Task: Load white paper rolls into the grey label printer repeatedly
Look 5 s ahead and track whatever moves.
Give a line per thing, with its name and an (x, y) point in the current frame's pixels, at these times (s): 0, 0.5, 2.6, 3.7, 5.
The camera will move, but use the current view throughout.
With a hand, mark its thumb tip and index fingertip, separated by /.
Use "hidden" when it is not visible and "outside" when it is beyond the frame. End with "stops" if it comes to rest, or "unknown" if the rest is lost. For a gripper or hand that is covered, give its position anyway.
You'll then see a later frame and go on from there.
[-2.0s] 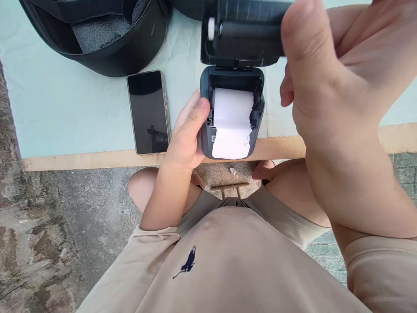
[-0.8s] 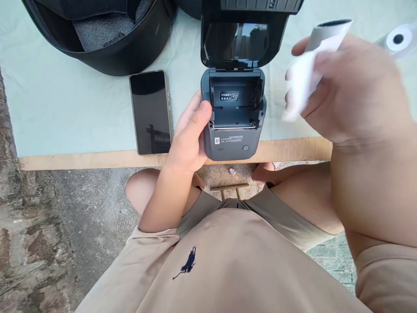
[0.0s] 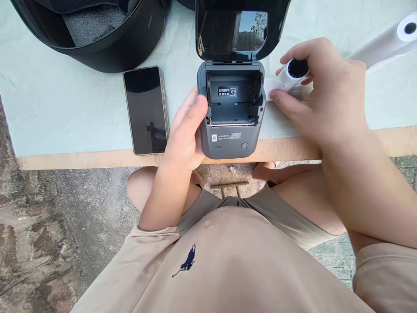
grey label printer: (231, 106) (231, 106) (228, 110) (218, 102) (233, 109)
thin white paper roll with wide black core: (291, 75) (300, 69) hidden (294, 68) (294, 68)
thick white paper roll with narrow core: (388, 44) (388, 44) (245, 88) (219, 104) (234, 116)
left hand: (201, 89)/(226, 76) (201, 87)/(227, 77) (216, 110)/(219, 83) (214, 107)/(212, 83) (235, 143)/(211, 65)
right hand: (275, 97)/(280, 65) (287, 85)/(286, 53) (254, 98)/(244, 74) (229, 131)/(225, 129) unknown

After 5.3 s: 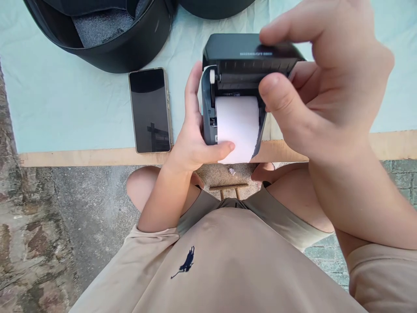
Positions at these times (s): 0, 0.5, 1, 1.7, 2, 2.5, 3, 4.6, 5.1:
grey label printer: (236, 103) (235, 108) (233, 116) (233, 112) (234, 112) (234, 112) (235, 109) (237, 110) (239, 111)
thick white paper roll with narrow core: (237, 116) (237, 141) (229, 155) (234, 148) (234, 148) (230, 150) (236, 112) hidden (358, 58)
left hand: (238, 151)/(204, 59) (226, 139)/(206, 64) (214, 114)/(229, 91) (188, 90)/(227, 81) (190, 88)/(224, 83) (189, 88)/(222, 88) (206, 96)/(224, 83) (211, 98)/(228, 87) (212, 101)/(229, 86)
right hand: (269, 84)/(265, 34) (257, 113)/(252, 76) (242, 139)/(236, 83) (253, 127)/(243, 81) (251, 129)/(240, 82) (248, 141)/(237, 77) unknown

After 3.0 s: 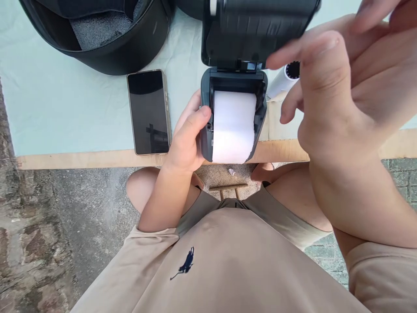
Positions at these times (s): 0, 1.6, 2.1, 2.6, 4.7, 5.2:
thick white paper roll with narrow core: (235, 113) hidden (354, 59) (355, 67) stops
left hand: (205, 98)/(222, 84) (210, 99)/(226, 89) (211, 102)/(227, 87) (213, 102)/(227, 90) (200, 97)/(221, 93) (201, 95)/(223, 95)

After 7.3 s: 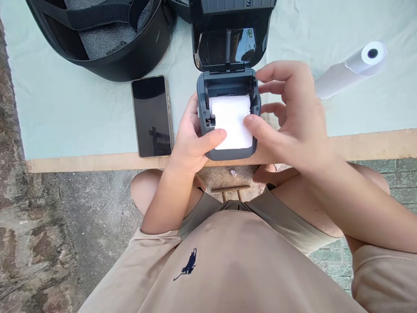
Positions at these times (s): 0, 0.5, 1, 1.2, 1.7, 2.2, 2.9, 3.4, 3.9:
grey label printer: (229, 111) (228, 111) (235, 109) (232, 114) (234, 120) (233, 117) (236, 113) (234, 117) (232, 115)
thin white paper roll with wide black core: (230, 115) (230, 114) (234, 126) (235, 142) (234, 154) (234, 149) (237, 117) (238, 119) (332, 67)
left hand: (227, 122)/(223, 95) (230, 124)/(221, 93) (233, 134)/(221, 85) (233, 134)/(220, 84) (224, 113)/(230, 98) (186, 92)/(223, 91) (210, 101)/(229, 88) (217, 107)/(233, 87) (204, 99)/(229, 95)
right hand: (248, 124)/(252, 85) (245, 138)/(253, 86) (257, 116)/(250, 73) (251, 126)/(243, 91) (243, 136)/(243, 79) (250, 129)/(245, 69) unknown

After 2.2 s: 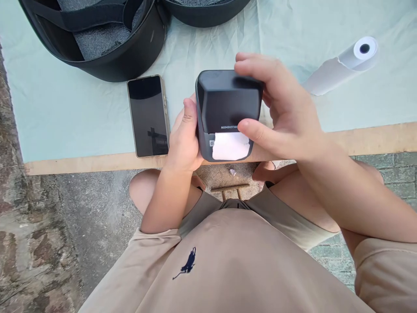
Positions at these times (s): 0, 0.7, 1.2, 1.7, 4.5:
thin white paper roll with wide black core: (231, 146) (231, 114) (234, 117) (322, 62) hidden
left hand: (180, 90)/(218, 89) (204, 98)/(223, 85) (211, 104)/(227, 85) (198, 97)/(224, 92) (199, 95)/(216, 89)

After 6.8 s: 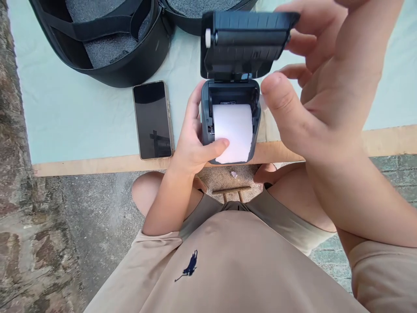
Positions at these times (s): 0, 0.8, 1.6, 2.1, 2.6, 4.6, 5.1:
grey label printer: (231, 115) (227, 118) (228, 120) (233, 132) (225, 124) (223, 121) (224, 118)
thick white paper roll with narrow core: (233, 124) (232, 149) (231, 153) (232, 157) (224, 145) (233, 120) hidden
left hand: (231, 144)/(213, 82) (210, 123)/(206, 81) (217, 117)/(217, 97) (224, 122)/(228, 114) (187, 103)/(218, 94) (197, 104)/(217, 95) (193, 103)/(214, 90)
right hand: (269, 86)/outside (250, 122)/(247, 111) (247, 132)/(235, 112) (260, 150)/(259, 97) (243, 142)/(234, 97) (239, 129)/(232, 105) unknown

